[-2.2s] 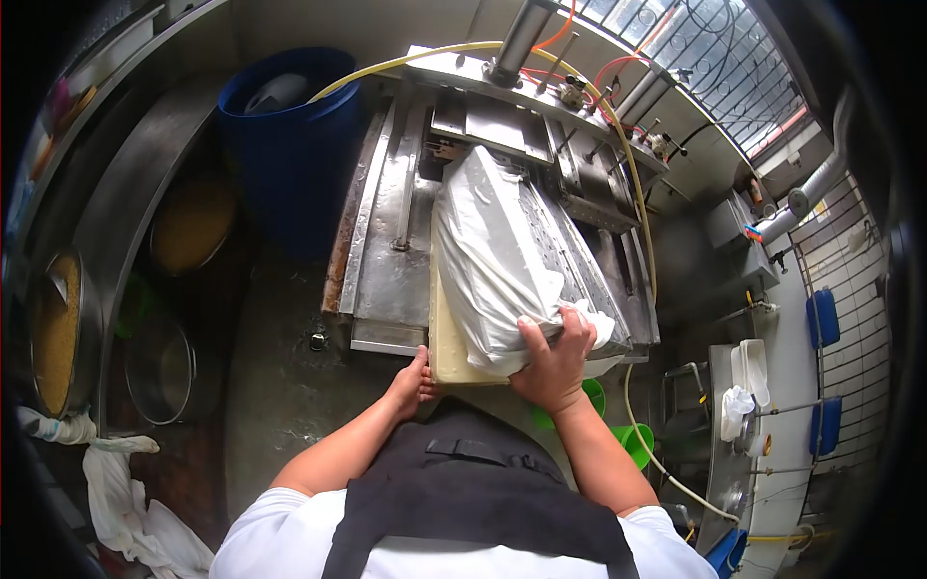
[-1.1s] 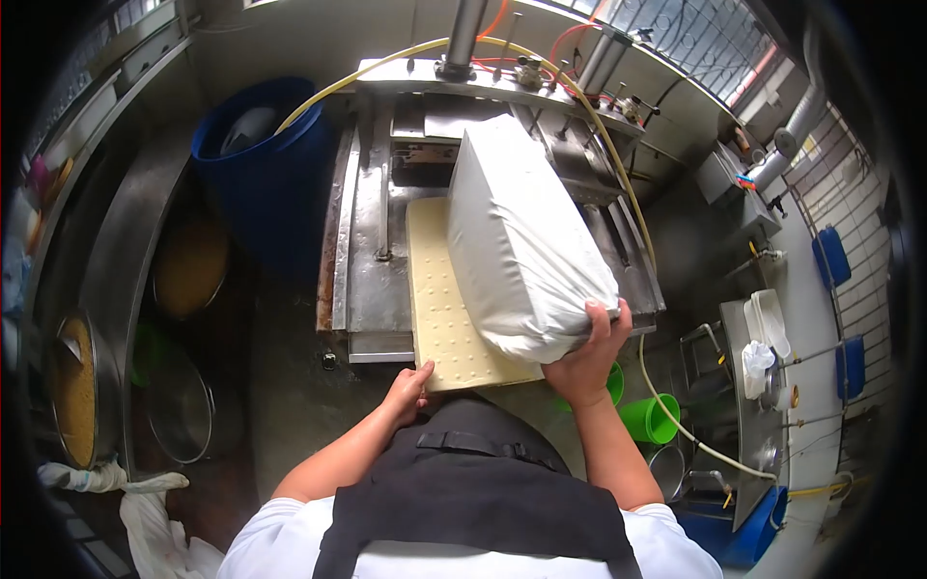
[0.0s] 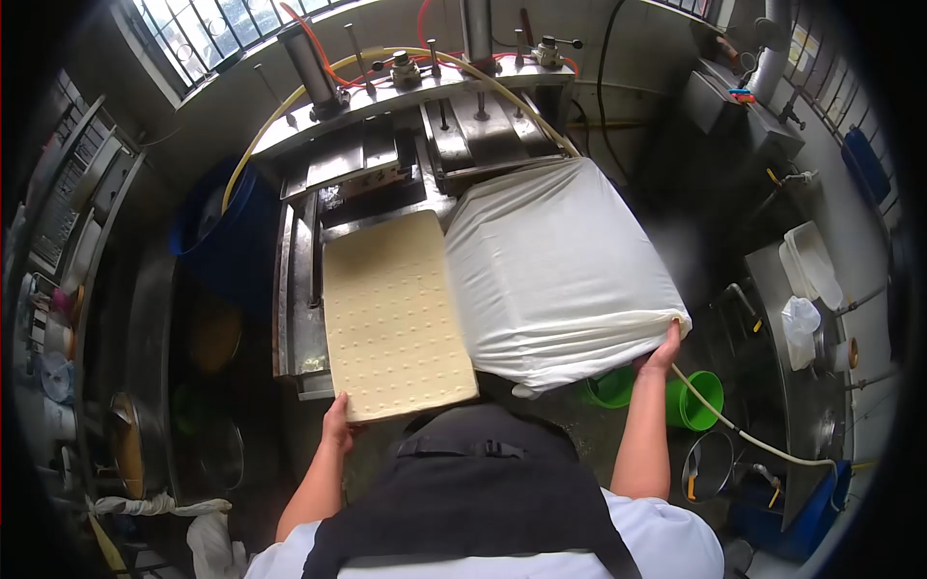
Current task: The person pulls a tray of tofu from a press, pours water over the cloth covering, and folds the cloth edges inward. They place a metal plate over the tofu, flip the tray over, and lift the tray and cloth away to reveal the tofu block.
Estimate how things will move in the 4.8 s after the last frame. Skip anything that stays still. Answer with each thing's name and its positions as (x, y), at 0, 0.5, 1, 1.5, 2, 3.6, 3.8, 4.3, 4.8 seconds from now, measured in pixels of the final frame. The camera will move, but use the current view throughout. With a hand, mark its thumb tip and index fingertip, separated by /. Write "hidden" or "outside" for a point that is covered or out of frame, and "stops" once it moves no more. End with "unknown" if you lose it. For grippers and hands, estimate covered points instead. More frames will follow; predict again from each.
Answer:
white cloth: (562, 272) (563, 276) (564, 268) (585, 272) (600, 246) (607, 269) (628, 250) (780, 243) (837, 272)
left hand: (342, 389)/(354, 392) (366, 353)/(335, 342) (532, 264)/(515, 261) (544, 267)/(537, 245) (543, 249)/(536, 222) (490, 377)/(476, 356) (499, 355)/(481, 337) (484, 370)/(474, 350) (511, 159)/(565, 148)
right hand: (676, 315)/(663, 303) (673, 320)/(659, 312) (650, 328)/(642, 321) (667, 368)/(662, 351) (697, 346)/(692, 325) (686, 334)/(709, 316) (745, 327)/(782, 307) unknown

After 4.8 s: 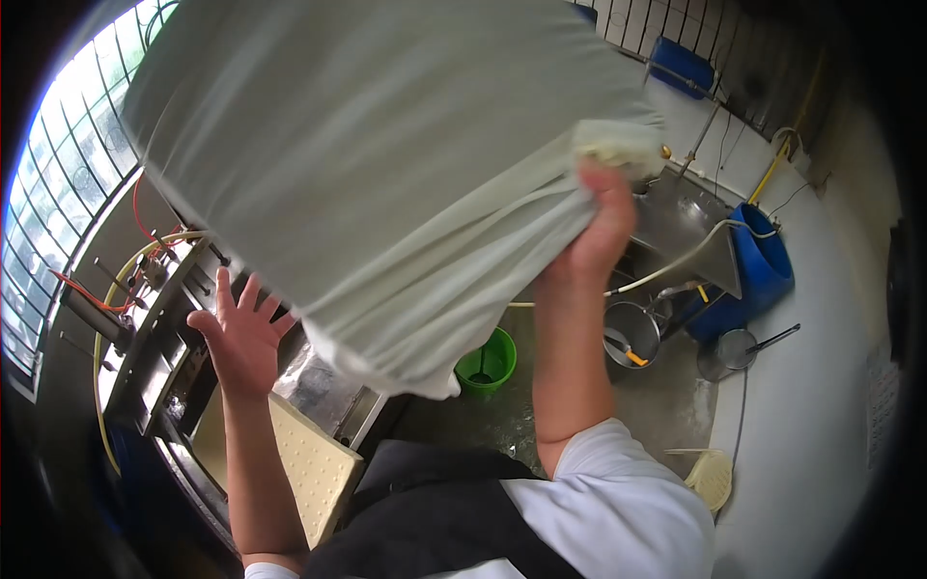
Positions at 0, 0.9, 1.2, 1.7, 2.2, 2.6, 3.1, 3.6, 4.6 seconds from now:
white cloth: (398, 166) (120, 489) (147, 576) outside outside outside outside outside hidden
left hand: (188, 321)/(237, 269) outside/(142, 575) unknown
right hand: (598, 166)/(586, 152) (167, 443)/(151, 414) (143, 562)/(135, 554) (149, 574)/(149, 571) outside/(151, 571) outside outside outside outside

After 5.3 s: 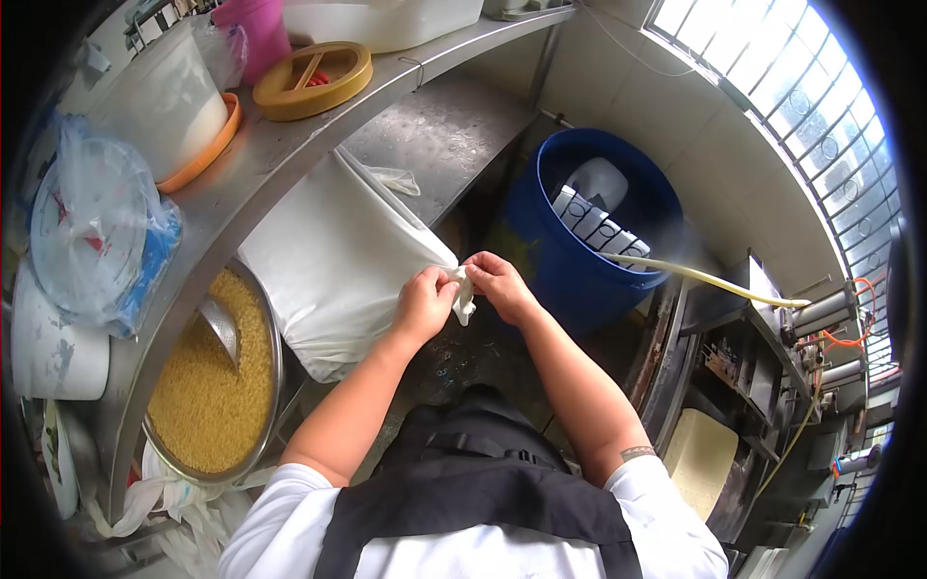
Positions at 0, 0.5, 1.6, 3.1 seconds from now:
white cloth: (339, 261) (345, 257) (348, 266) (466, 383)
left hand: (453, 281)/(442, 275) (446, 290)/(440, 284) (428, 305)/(429, 300) (567, 497)/(567, 486)
right hand: (467, 262)/(463, 265) (471, 273)/(472, 268) (466, 288)/(461, 284) (533, 571)/(531, 571)

